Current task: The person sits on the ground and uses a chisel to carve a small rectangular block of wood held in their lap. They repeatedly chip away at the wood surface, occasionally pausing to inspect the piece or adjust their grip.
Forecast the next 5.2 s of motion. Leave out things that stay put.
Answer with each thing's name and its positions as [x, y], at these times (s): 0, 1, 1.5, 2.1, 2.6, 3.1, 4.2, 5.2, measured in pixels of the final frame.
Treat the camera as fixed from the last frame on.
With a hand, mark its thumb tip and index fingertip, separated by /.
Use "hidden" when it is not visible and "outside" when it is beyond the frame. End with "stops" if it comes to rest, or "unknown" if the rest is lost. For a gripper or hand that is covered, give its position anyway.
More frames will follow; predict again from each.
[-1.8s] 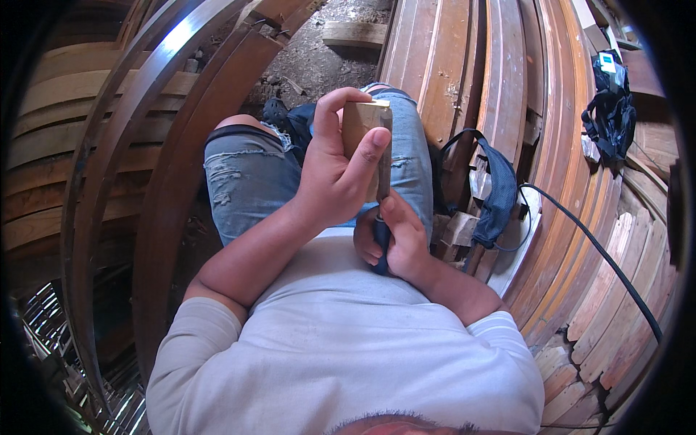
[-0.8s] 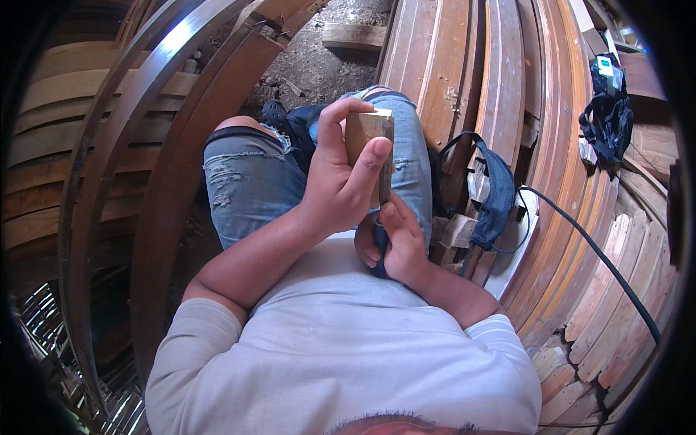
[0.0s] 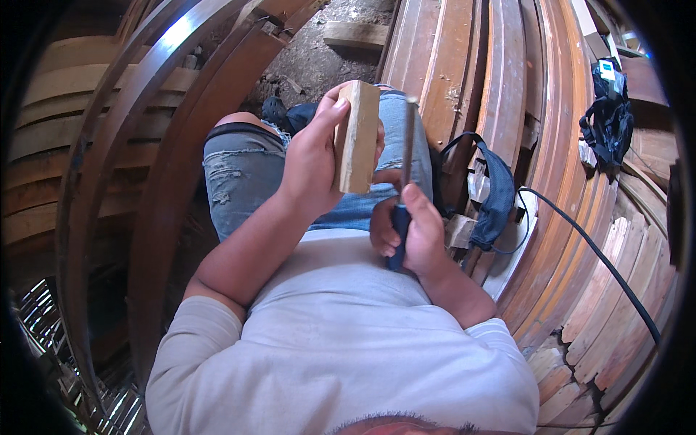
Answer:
small wooden block: [358, 137] [389, 166] [367, 150] [362, 128] [357, 124] [356, 130] stops
blue-handled chisel: [405, 183] [477, 145] [449, 150] [376, 201] stops
left hand: [338, 99]/[365, 92] [338, 142]/[364, 137] [350, 151]/[377, 100] [374, 128]/[356, 81] [370, 126]/[352, 75] [370, 128]/[354, 80] [380, 130]/[355, 79] [373, 128]/[348, 78]
right hand: [413, 181]/[372, 180] [431, 166]/[458, 155] [466, 140]/[436, 159] [383, 200]/[366, 235] [379, 204]/[365, 238] [381, 208]/[355, 179] [381, 211]/[358, 172] [383, 208]/[368, 167]

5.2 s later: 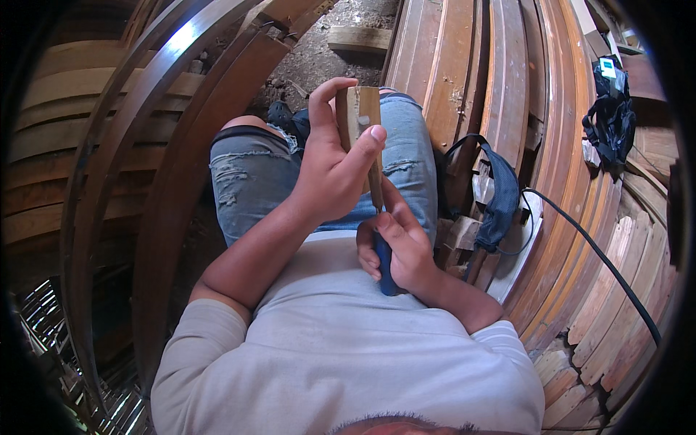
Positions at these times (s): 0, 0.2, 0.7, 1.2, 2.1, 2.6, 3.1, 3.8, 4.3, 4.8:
small wooden block: [359, 133] [359, 135] [361, 137] [375, 147] [370, 154] [375, 164] [364, 155] [363, 158] [365, 160] [368, 151]
left hand: [376, 129]/[351, 81] [374, 130]/[350, 84] [377, 132]/[351, 86] [392, 150]/[361, 102] [376, 147]/[353, 100] [382, 160]/[362, 119] [377, 139]/[356, 103] [372, 143]/[353, 110] [375, 145]/[358, 111] [377, 129]/[359, 101]
right hand: [386, 209]/[372, 168] [382, 212]/[367, 172] [382, 213]/[367, 173] [390, 214]/[373, 173] [385, 220]/[366, 176] [390, 216]/[371, 176] [386, 220]/[365, 174] [380, 222]/[360, 180] [381, 224]/[360, 180] [384, 213]/[363, 173]

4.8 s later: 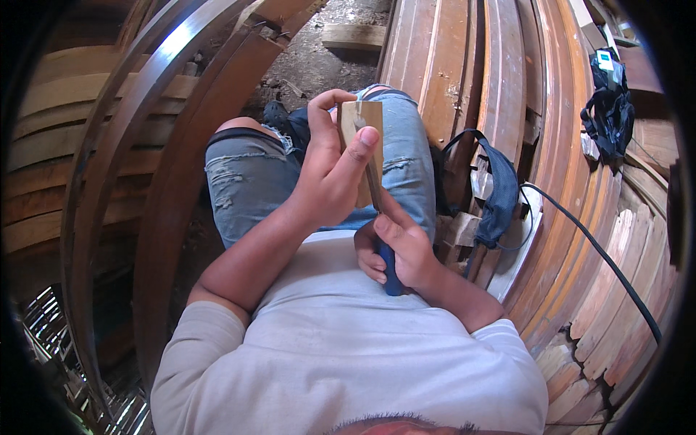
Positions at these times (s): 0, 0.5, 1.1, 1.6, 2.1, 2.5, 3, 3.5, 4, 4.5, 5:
small wooden block: [361, 150] [423, 102] [446, 101] hidden hidden hidden hidden hidden [430, 96] [435, 89] [444, 107]
blue-handled chisel: [378, 209] [476, 171] [495, 152] [475, 103] [462, 98] [463, 102] [470, 104] [467, 103] [483, 127] [494, 139] [457, 145]
left hand: [369, 128]/[351, 100] [431, 106]/[425, 83] [445, 98]/[437, 89] [456, 88]/[429, 95] [448, 88]/[427, 93] [444, 91]/[427, 93] [441, 100]/[430, 95] [446, 95]/[432, 94] [433, 84]/[431, 86] [435, 75]/[430, 73] [429, 113]/[437, 88]
right hand: [379, 213]/[358, 173] [469, 175]/[475, 152] [491, 159]/[492, 145] [475, 104]/[479, 104] [463, 103]/[463, 97] [466, 108]/[462, 107] [473, 109]/[467, 105] [468, 105]/[463, 100] [489, 150]/[485, 122] [499, 148]/[492, 132] [456, 158]/[461, 141]

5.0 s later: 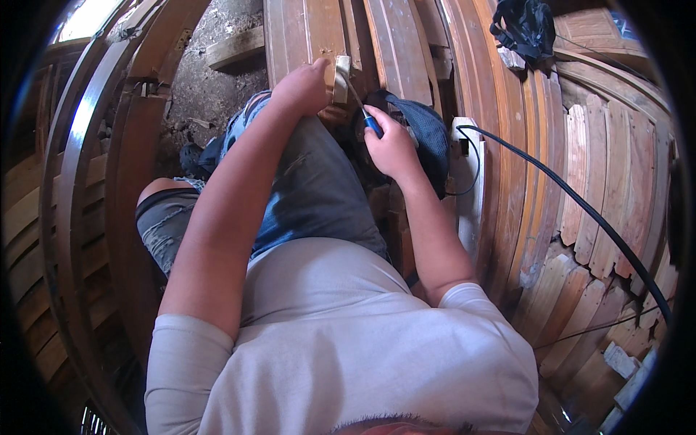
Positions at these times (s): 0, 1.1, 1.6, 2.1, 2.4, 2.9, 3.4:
blue-handled chisel: [365, 113] [353, 113] [350, 108] [348, 104] [347, 100] [350, 96] [370, 95]
left hand: [327, 93]/[327, 65] [323, 102]/[323, 72] [323, 93]/[323, 76] [324, 95]/[323, 74] [323, 91]/[322, 75] [332, 103]/[324, 75] [349, 104]/[329, 82]
right hand: [368, 127]/[368, 108] [356, 142]/[356, 113] [351, 139]/[352, 107] [350, 132]/[351, 103] [349, 127]/[350, 99] [353, 120]/[351, 96] [377, 105]/[370, 89]

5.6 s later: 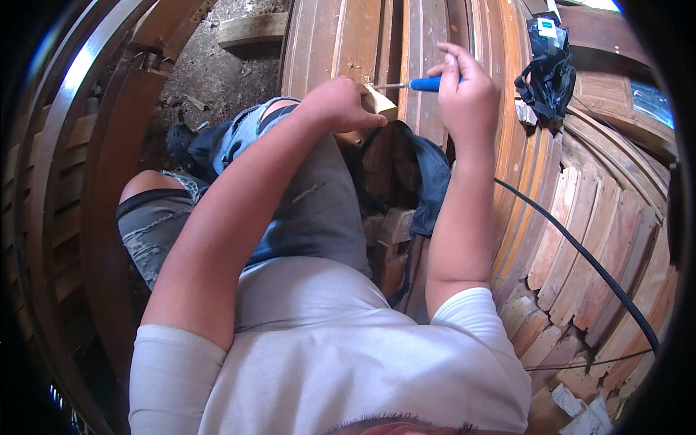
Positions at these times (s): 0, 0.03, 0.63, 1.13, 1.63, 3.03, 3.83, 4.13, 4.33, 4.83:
blue-handled chisel: [411, 85] [411, 86] [404, 93] [399, 90] [403, 91] [408, 100] [408, 101] [405, 102] [404, 105] [397, 125]
left hand: [381, 123]/[358, 103] [381, 123]/[358, 103] [377, 117]/[355, 96] [380, 114]/[356, 92] [387, 112]/[358, 99] [388, 112]/[360, 91] [386, 113]/[360, 92] [385, 113]/[360, 89] [383, 114]/[359, 88] [369, 130]/[355, 93]
right hand: [450, 57]/[441, 46] [451, 61]/[442, 50] [428, 80]/[421, 67] [415, 68]/[409, 58] [427, 76]/[420, 64] [430, 89]/[425, 79] [431, 89]/[425, 81] [431, 93]/[426, 84] [428, 102]/[426, 90] [406, 145]/[405, 121]

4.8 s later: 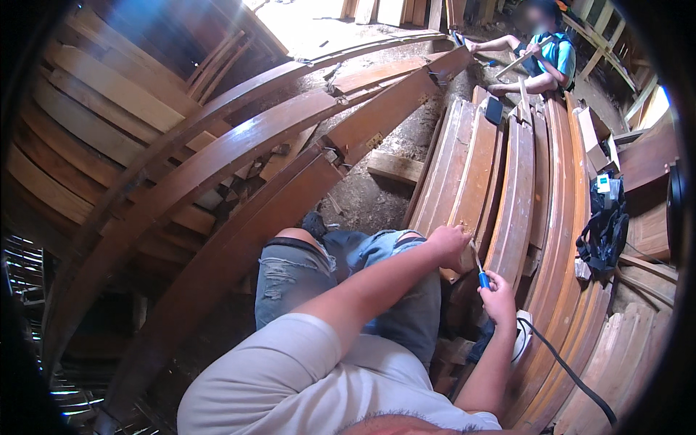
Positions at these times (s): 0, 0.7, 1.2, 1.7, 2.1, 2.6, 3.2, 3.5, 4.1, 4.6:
blue-handled chisel: [481, 273] [473, 275] [475, 277] [474, 277] [471, 278] [470, 281] [473, 272] [472, 268] [469, 263] [473, 268]
right hand: [483, 289]/[487, 272] [471, 289]/[479, 272] [472, 291]/[479, 273] [472, 292]/[479, 274] [469, 293]/[476, 274] [468, 295]/[474, 277] [474, 286]/[476, 272] [474, 281]/[474, 267] [466, 282]/[472, 266] [474, 282]/[476, 269]

